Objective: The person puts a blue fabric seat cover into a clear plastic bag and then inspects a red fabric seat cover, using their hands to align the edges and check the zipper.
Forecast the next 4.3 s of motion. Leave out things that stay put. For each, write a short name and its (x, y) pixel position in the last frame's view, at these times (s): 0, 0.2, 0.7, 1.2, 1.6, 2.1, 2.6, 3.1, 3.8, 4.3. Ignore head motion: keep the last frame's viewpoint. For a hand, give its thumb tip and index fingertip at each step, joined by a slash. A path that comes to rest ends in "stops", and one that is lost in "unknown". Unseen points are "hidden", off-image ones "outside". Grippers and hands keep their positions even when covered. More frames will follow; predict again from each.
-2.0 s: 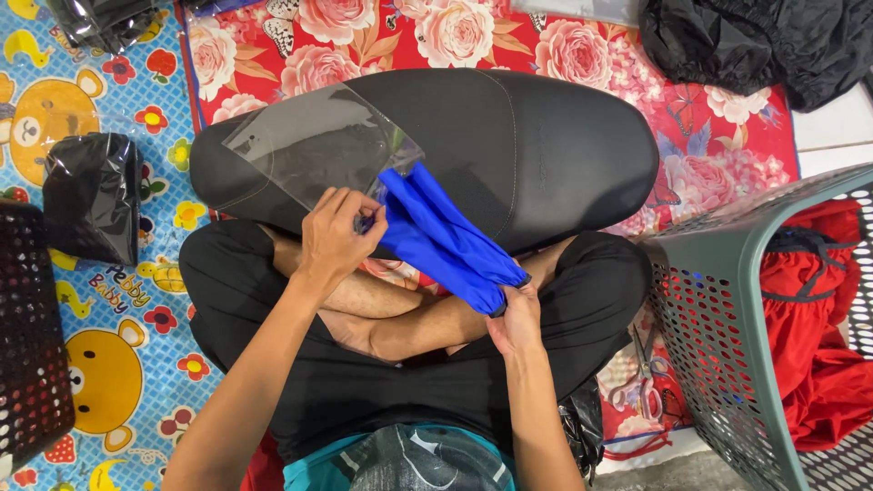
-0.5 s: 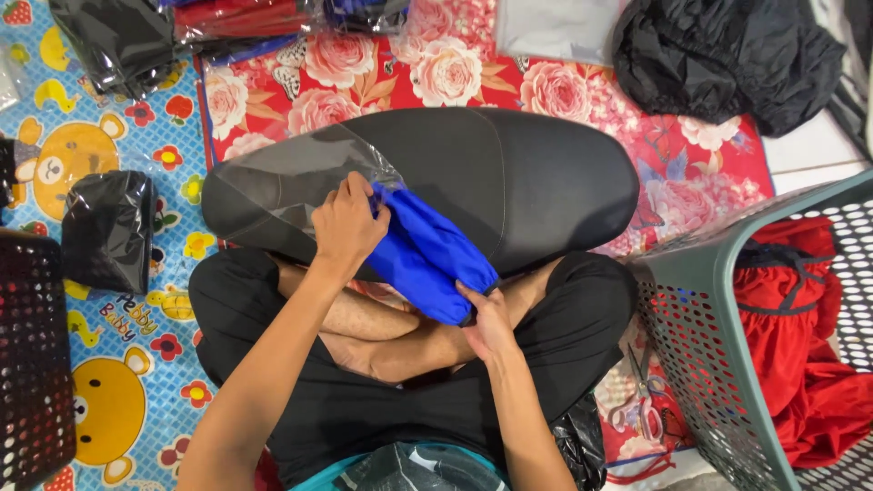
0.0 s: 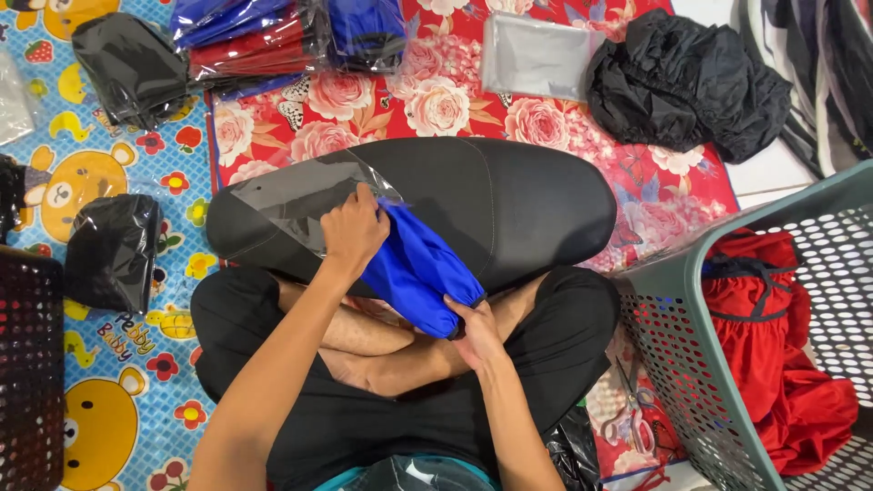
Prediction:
blue fabric seat cover: (420, 270) (417, 274) (424, 279) (429, 275) (434, 259) (435, 259) (443, 255) (460, 269) (456, 238) (427, 234)
clear plastic bag: (311, 200) (311, 202) (328, 211) (344, 205) (372, 181) (368, 194) (370, 197) (388, 204) (412, 189) (396, 195)
left hand: (376, 211)/(368, 208) (377, 213)/(373, 210) (394, 232)/(390, 234) (405, 244)/(403, 242) (385, 256)/(386, 251) (398, 268)/(400, 268) (397, 257)/(394, 265) (425, 244)/(427, 228) (419, 243)/(420, 244) (408, 240)/(406, 244)
right hand: (445, 299)/(452, 281) (442, 301)/(448, 284) (441, 300)/(453, 291) (443, 304)/(455, 286) (457, 296)/(466, 288) (462, 296)/(472, 286) (476, 297)/(485, 279) (480, 305)/(488, 291) (479, 275)/(491, 261) (451, 259)/(454, 258)

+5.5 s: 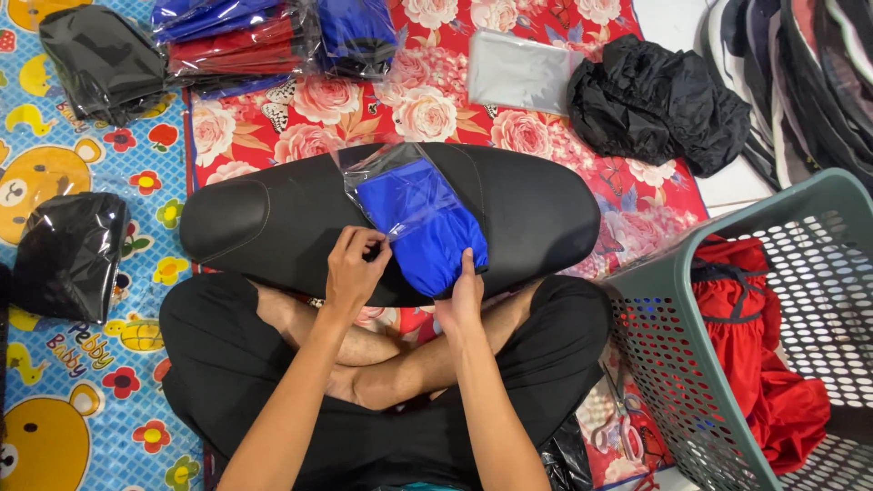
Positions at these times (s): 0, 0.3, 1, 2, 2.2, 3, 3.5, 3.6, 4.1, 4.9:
blue fabric seat cover: (421, 226) (428, 222) (439, 217) (437, 240) (433, 244) stops
clear plastic bag: (394, 191) (398, 188) (392, 182) (390, 203) (395, 203) (408, 203) (412, 206) (414, 207) stops
left hand: (384, 239)/(381, 238) (390, 237)/(373, 227) (415, 214)/(398, 206) (412, 258)/(401, 255) (406, 258)/(400, 251) (412, 270)/(413, 266) (450, 287)/(420, 277) (446, 286)/(412, 276) (404, 258)/(401, 251) (391, 272)/(385, 265)
right hand: (468, 242)/(464, 252) (456, 250)/(462, 250) (471, 255)/(460, 247) (475, 272)/(486, 267) (474, 265)/(468, 265) (475, 262)/(457, 260) (447, 277)/(446, 279) (447, 280)/(445, 280) (443, 280)/(450, 274) (451, 294)/(454, 285)

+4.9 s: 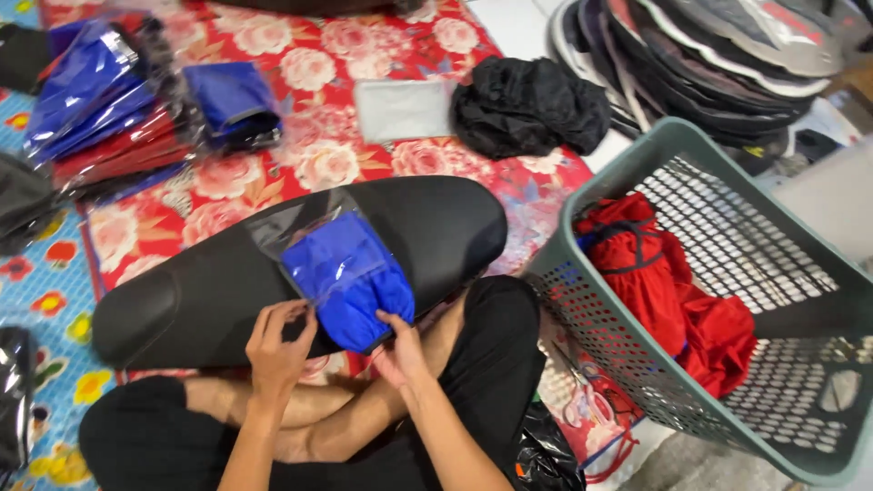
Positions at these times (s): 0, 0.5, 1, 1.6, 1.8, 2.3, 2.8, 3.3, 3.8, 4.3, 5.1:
blue fabric seat cover: (348, 280) (350, 283) (355, 278) (353, 281) (355, 282) (361, 295) (354, 282) (354, 283) (350, 283) (348, 287) (359, 271)
clear plastic bag: (321, 245) (324, 247) (329, 243) (328, 246) (328, 251) (317, 265) (309, 260) (322, 260) (321, 256) (315, 257) (348, 248)
left hand: (310, 309)/(301, 303) (324, 308)/(312, 295) (338, 308)/(330, 302) (334, 306)/(339, 305) (340, 312)/(340, 312) (339, 334)/(332, 313) (329, 327)/(331, 328) (320, 329)/(319, 335) (342, 341)/(334, 326) (376, 275)/(380, 271) (382, 296)/(377, 299)
right hand: (381, 315)/(384, 307) (374, 322)/(376, 310) (379, 317)/(373, 309) (376, 316)/(374, 308) (377, 310)/(377, 305) (392, 324)/(399, 312) (396, 320)/(403, 313) (392, 323)/(395, 315) (386, 324)/(390, 314) (378, 328)/(384, 310) (388, 304)/(394, 300)

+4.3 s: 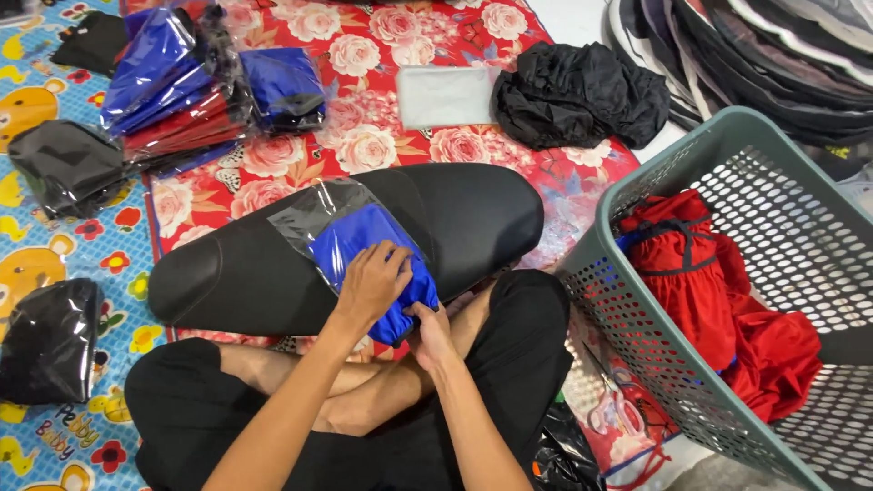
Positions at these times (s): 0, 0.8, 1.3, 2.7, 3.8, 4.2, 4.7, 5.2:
blue fabric seat cover: (377, 269) (388, 253) (408, 239) (390, 239) (384, 228) (378, 230) (393, 203) (377, 217)
clear plastic bag: (345, 236) (376, 229) (393, 225) (382, 230) (375, 226) (373, 229) (389, 206) (372, 218)
left hand: (403, 259)/(406, 255) (406, 279)/(401, 281) (398, 277)/(394, 276) (376, 293)/(371, 291) (387, 294)/(384, 295) (383, 296)/(373, 298) (371, 279)/(368, 283) (364, 277)/(358, 273)
right hand: (404, 312)/(412, 294) (414, 288)/(420, 285) (431, 261)/(430, 261) (423, 261)/(422, 258) (413, 245)/(413, 243) (413, 238)/(407, 241) (428, 237)/(412, 238) (394, 245)/(403, 245)

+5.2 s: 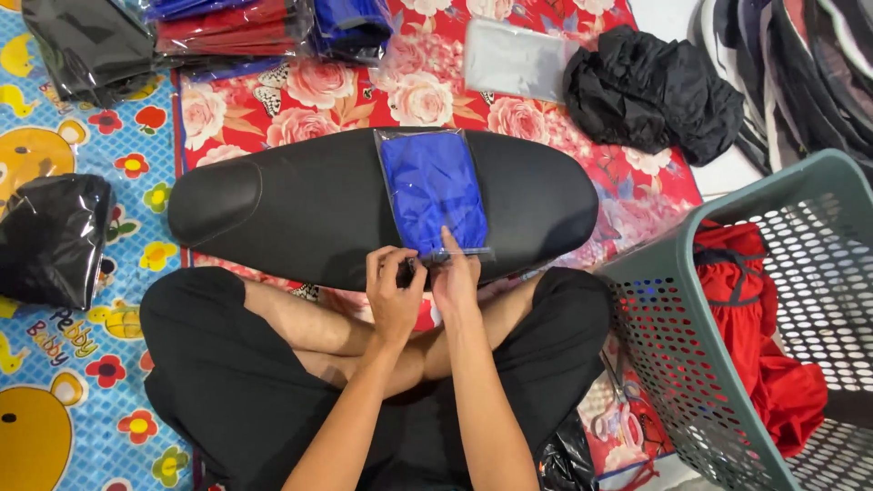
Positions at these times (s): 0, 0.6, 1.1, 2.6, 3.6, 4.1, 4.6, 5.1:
blue fabric seat cover: (434, 192) (425, 192) (421, 187) (428, 177) (425, 180) (422, 175) (422, 177) (425, 186)
clear plastic bag: (434, 195) (425, 193) (422, 190) (428, 182) (425, 182) (422, 178) (422, 181) (426, 191)
left hand: (415, 258)/(414, 255) (408, 259)/(409, 264) (406, 260)/(401, 262) (424, 243)/(412, 225) (412, 238)/(409, 223) (409, 243)/(404, 225) (417, 252)/(405, 233) (422, 249)/(425, 253)
right hand: (447, 228)/(453, 228) (467, 214)/(455, 217) (474, 211)/(455, 216) (432, 243)/(455, 237) (418, 243)/(429, 236) (419, 238)/(423, 237) (426, 252)/(428, 244) (458, 228)/(460, 246)

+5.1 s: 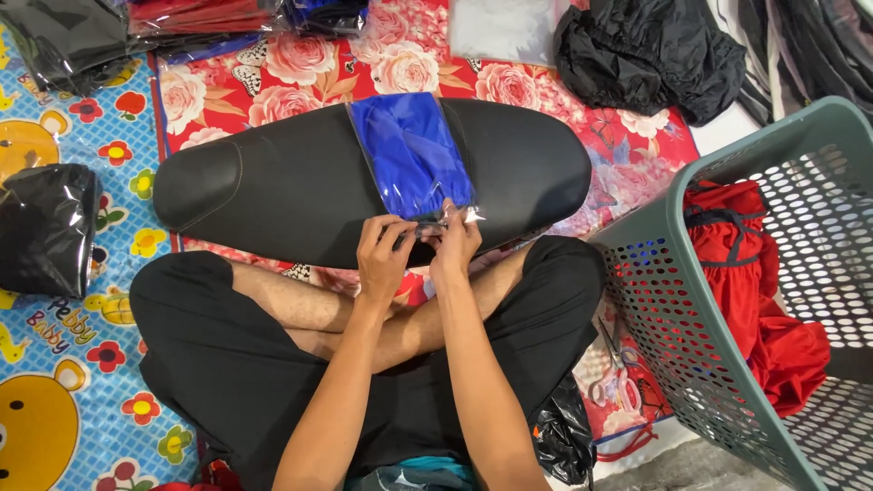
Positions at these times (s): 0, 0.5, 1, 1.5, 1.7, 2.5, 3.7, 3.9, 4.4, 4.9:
clear plastic bag: (413, 162) (412, 154) (411, 154) (405, 153) (404, 156) (401, 173) stops
left hand: (411, 223)/(414, 226) (413, 225)/(413, 228) (414, 220)/(410, 230) (413, 218)/(409, 225) (413, 219)/(409, 222) (424, 238)/(421, 241) stops
right hand: (449, 200)/(453, 218) (475, 201)/(480, 206) (358, 156)/(356, 120) (358, 129)/(365, 108) (438, 166)/(436, 161) (391, 210)/(390, 168) (364, 168)/(351, 141) (362, 165)/(346, 137) (359, 165)/(351, 144) (357, 166)/(344, 138)

